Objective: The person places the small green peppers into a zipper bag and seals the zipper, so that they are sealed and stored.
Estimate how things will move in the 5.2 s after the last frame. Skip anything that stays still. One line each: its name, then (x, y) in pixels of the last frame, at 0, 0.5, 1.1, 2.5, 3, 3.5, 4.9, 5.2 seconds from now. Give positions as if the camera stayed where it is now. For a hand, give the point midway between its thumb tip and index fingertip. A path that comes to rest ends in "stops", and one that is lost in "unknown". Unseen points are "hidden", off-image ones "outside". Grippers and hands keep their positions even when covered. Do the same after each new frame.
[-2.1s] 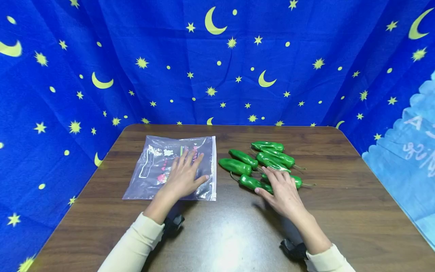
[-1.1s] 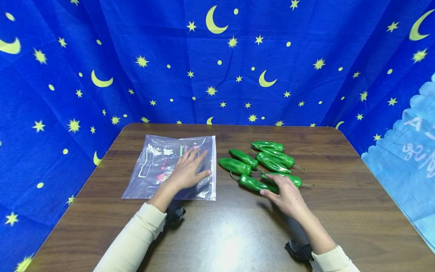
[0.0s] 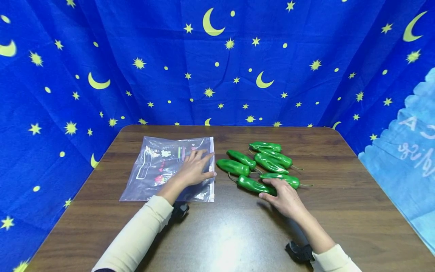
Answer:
left hand: (213, 163) (215, 164) (215, 164) (214, 167) (212, 166) (210, 166) (205, 162) (203, 162)

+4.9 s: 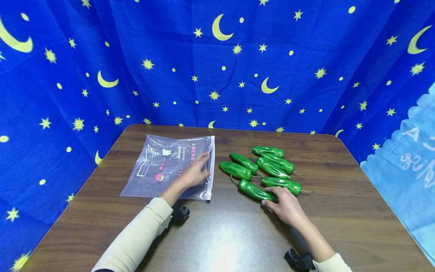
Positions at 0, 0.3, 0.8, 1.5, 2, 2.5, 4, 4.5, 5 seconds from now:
small green pepper: (256, 192) (256, 192) (257, 192) (256, 192) (257, 192) (258, 190) (252, 177) (246, 175) (237, 172)
right hand: (262, 195) (263, 196) (264, 197) (264, 197) (265, 196) (267, 193) (261, 181) (255, 178) (245, 177)

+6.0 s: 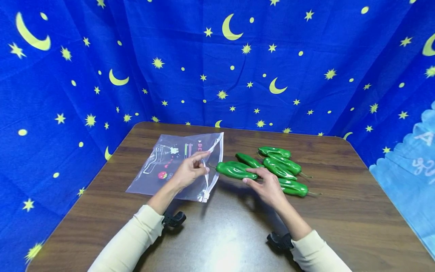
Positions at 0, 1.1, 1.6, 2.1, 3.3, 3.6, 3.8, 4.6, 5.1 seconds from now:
small green pepper: (236, 172) (229, 171) (225, 169) (224, 168) (219, 167) (218, 167) (217, 167) (215, 170) (214, 170)
right hand: (243, 175) (236, 173) (233, 170) (231, 169) (222, 167) (220, 166) (219, 166) (223, 169) (224, 170)

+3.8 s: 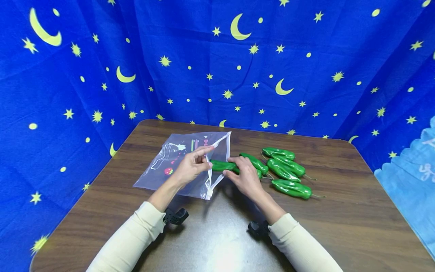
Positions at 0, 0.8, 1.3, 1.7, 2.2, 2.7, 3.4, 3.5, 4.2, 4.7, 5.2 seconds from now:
small green pepper: (222, 166) (220, 169) (219, 170) (216, 170) (212, 170) stops
right hand: (224, 166) (228, 169) (228, 169) (224, 169) (232, 169) (246, 172) (261, 176) (263, 177) (279, 178) (291, 179) (296, 182)

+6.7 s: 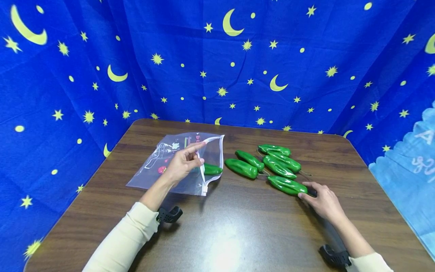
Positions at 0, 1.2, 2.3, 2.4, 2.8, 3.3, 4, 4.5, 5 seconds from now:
small green pepper: (287, 185) (289, 185) (275, 180) (271, 180) (261, 179) (251, 179) (244, 177) (240, 176) (235, 175)
right hand: (300, 190) (302, 189) (288, 184) (285, 183) (274, 182) (264, 180) (257, 177) (253, 177) (248, 177)

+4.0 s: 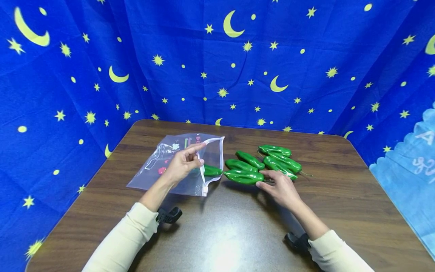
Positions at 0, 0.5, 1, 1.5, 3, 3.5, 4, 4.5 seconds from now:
small green pepper: (245, 177) (241, 176) (236, 176) (231, 176) (216, 174) (211, 174) (208, 173) (204, 173)
right hand: (257, 178) (254, 178) (248, 177) (243, 176) (227, 173) (222, 172) (218, 172) (214, 171)

